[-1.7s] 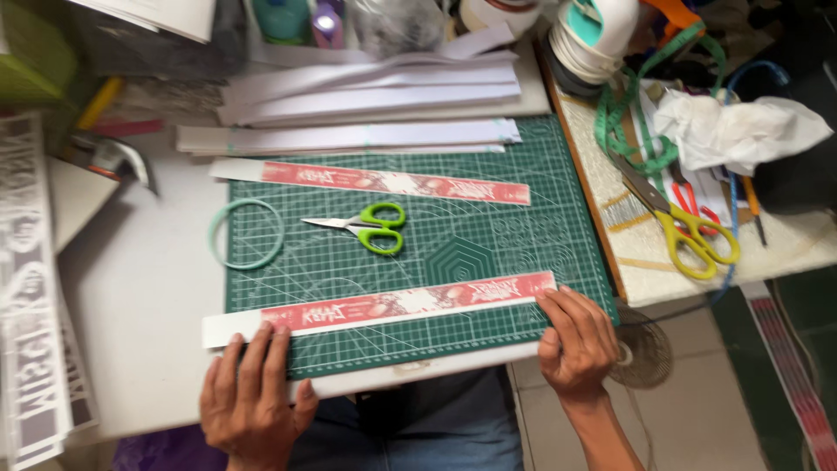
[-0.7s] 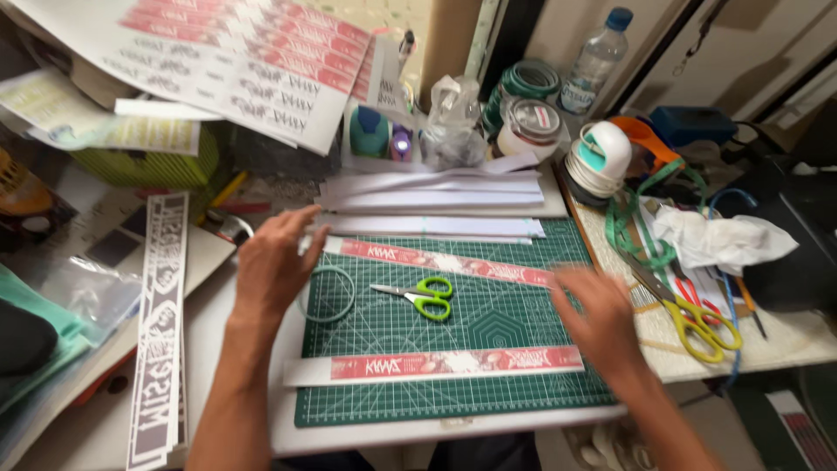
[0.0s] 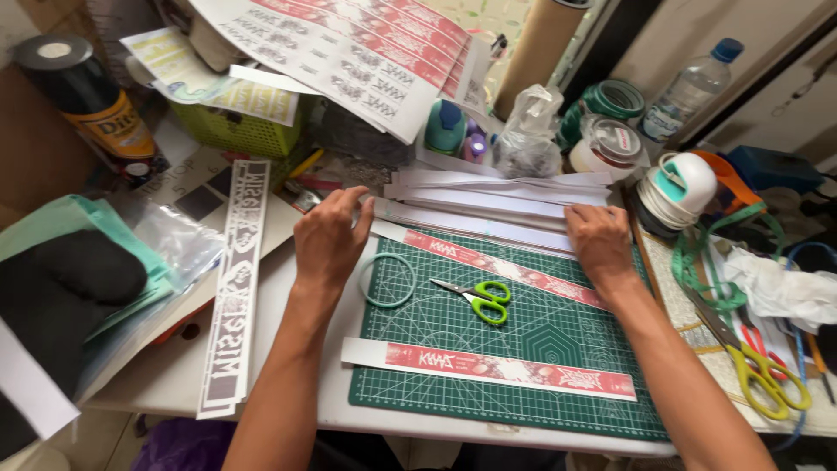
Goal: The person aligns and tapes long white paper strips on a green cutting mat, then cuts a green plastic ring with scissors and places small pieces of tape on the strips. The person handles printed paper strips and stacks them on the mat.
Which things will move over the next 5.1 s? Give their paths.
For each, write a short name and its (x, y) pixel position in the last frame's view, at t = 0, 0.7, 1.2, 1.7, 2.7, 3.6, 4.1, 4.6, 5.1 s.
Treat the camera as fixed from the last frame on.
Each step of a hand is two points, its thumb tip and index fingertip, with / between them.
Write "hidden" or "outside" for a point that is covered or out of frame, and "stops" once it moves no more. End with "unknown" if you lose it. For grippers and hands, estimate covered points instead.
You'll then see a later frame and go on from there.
long white paper strip: hidden (483, 199) (483, 196) (466, 393) (504, 387) (510, 411) (439, 424) (434, 428) (480, 416)
left hand: (370, 199)/(365, 190) (377, 201)/(373, 195) (387, 193)/(386, 181) (362, 398)/(399, 361) (358, 360)/(360, 348) (360, 373)/(350, 354) (271, 413)/(250, 399) (253, 414)/(235, 399) (306, 401)/(291, 388)
right hand: (558, 205)/(554, 194) (555, 209)/(546, 196) (553, 175)/(559, 172) (653, 404)/(634, 379) (632, 403)/(635, 396) (640, 435)/(660, 430) (626, 430)/(658, 407) (625, 424)/(659, 403) (643, 439)/(660, 428)

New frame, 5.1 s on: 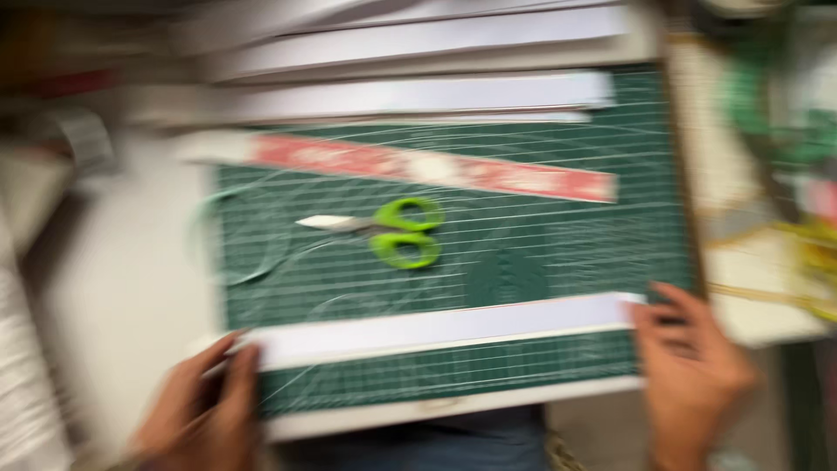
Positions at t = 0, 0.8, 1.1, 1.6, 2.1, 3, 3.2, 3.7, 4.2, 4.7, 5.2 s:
long white paper strip: (447, 327) (488, 311) (486, 314) (413, 333) (421, 331) (493, 311) (486, 312) (407, 331) (437, 320) (448, 313) (447, 314)
left hand: (249, 352)/(228, 341) (330, 407)/(292, 344) (325, 414)/(289, 347) (264, 378)/(256, 346) (261, 392)/(254, 353) (323, 407)/(292, 341) (318, 408)/(288, 342) (254, 372)/(246, 342) (269, 401)/(253, 346) (477, 442)/(446, 339) (482, 441)/(448, 329)
right hand: (638, 310)/(661, 298) (637, 333)/(644, 336) (651, 338)/(649, 335) (631, 357)/(617, 319) (637, 358)/(621, 321) (657, 332)/(652, 344) (643, 337)/(652, 341) (626, 352)/(611, 315) (630, 342)/(615, 309) (643, 341)/(624, 307) (641, 338)/(622, 310)

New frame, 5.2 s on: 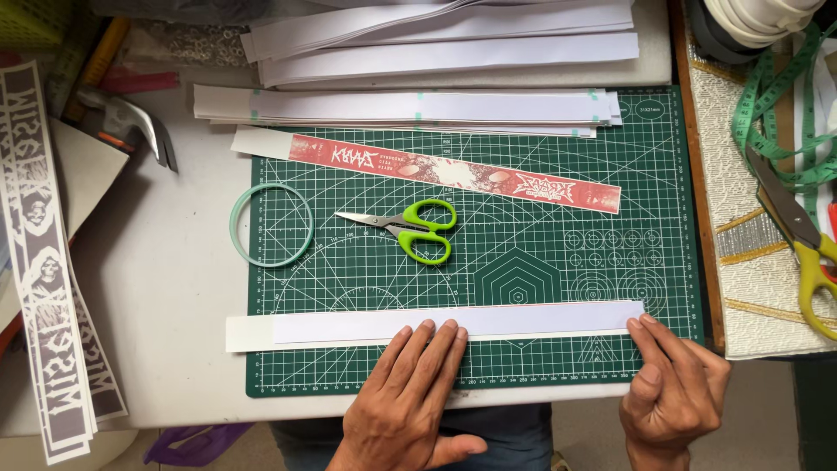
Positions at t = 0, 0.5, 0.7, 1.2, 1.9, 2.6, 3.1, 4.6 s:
long white paper strip: (458, 322) (456, 322) (454, 322) (451, 321) (443, 322) (439, 323) (461, 322) (473, 320)
left hand: (487, 448)/(458, 336) (488, 449)/(457, 336) (487, 447)/(457, 337) (489, 442)/(467, 337) (507, 430)/(489, 332) (503, 433)/(487, 334) (522, 426)/(500, 328) (339, 390)/(303, 328)
right hand: (651, 356)/(633, 328) (652, 357)/(634, 327) (651, 356)/(634, 327) (646, 354)/(631, 324) (636, 354)/(620, 321) (636, 355)/(623, 322) (616, 366)/(629, 331) (631, 355)/(632, 316)

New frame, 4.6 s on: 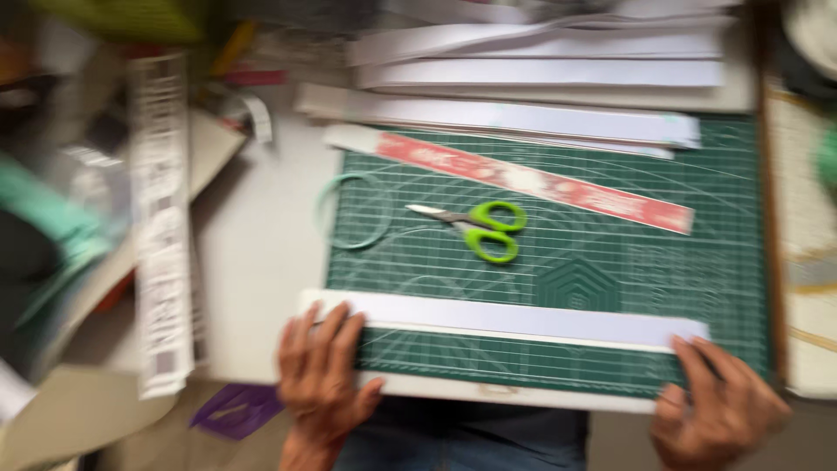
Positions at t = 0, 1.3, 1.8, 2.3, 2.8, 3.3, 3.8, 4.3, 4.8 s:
long white paper strip: (521, 321) (477, 319) (512, 320) (526, 321) (524, 321) (513, 327) stops
thin green tape roll: (353, 212) (353, 212) (353, 212) (353, 212) (353, 212) (350, 202) (485, 416) outside outside
left hand: (380, 374)/(352, 312) (334, 378)/(323, 322) (363, 380)/(345, 313) (382, 376)/(365, 313) (370, 379)/(361, 312) (369, 228)/(372, 211) (463, 391)/(462, 386) outside/(462, 374) outside/(475, 392)
right hand: (675, 385)/(678, 345) (653, 390)/(665, 350) (675, 391)/(689, 352) (680, 383)/(694, 352) (675, 371)/(699, 339) (675, 347)/(675, 314) (533, 401)/(533, 366) (491, 435)/(489, 426) (497, 456)/(497, 412)

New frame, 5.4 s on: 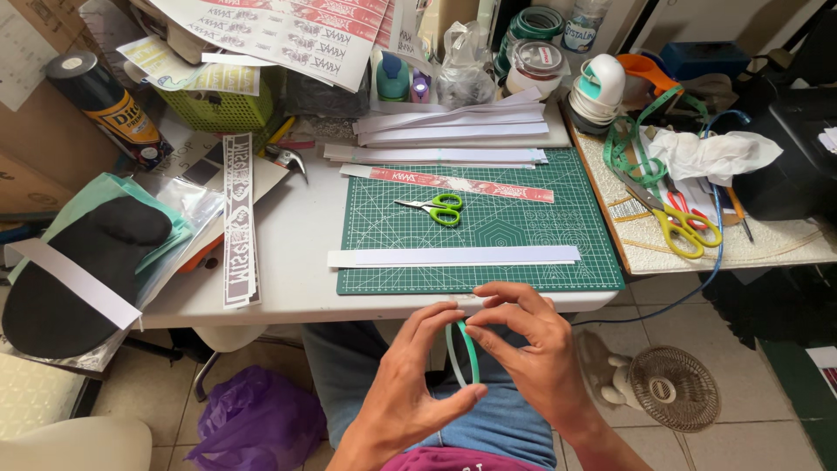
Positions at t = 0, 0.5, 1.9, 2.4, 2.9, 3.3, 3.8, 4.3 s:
thin green tape roll: (463, 353) (453, 388) (404, 378) (417, 397) (418, 399) (418, 401) (418, 391) (420, 372)
small green-handled scissors: (435, 208) (435, 208) (503, 314) (483, 344) (480, 347) (482, 347) (499, 335) (453, 325)
left hand: (481, 392)/(460, 311) (469, 408)/(457, 324) (424, 405)/(417, 314) (434, 419)/(431, 325) (435, 420)/(432, 325) (435, 421)/(432, 327) (436, 415)/(421, 316) (443, 404)/(414, 313)
right hand: (472, 335)/(475, 321) (463, 335)/(464, 324) (522, 350)/(480, 316) (517, 392)/(472, 348) (510, 396)/(466, 355) (513, 396)/(468, 355) (523, 385)/(479, 341) (437, 358)/(433, 326)

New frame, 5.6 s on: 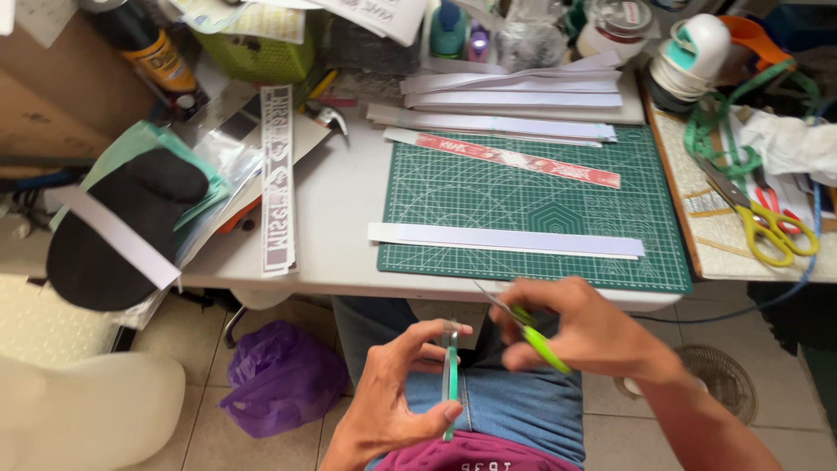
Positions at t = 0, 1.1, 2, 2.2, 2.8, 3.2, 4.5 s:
thin green tape roll: (451, 390) (455, 390) (445, 354) (446, 356) (460, 360) (463, 377) (450, 408)
small green-handled scissors: (526, 330) (524, 366) (495, 331) (490, 332) (492, 317) (489, 308) (524, 368)
left hand: (458, 406)/(456, 324) (460, 414)/(465, 333) (467, 384)/(430, 291) (467, 383)/(433, 290) (479, 400)/(439, 302) (477, 411)/(438, 307) (459, 429)/(423, 299)
right hand: (505, 374)/(494, 322) (533, 416)/(507, 373) (475, 359)/(465, 283) (469, 359)/(459, 283) (471, 336)/(479, 243) (471, 330)/(475, 234) (531, 422)/(491, 361)

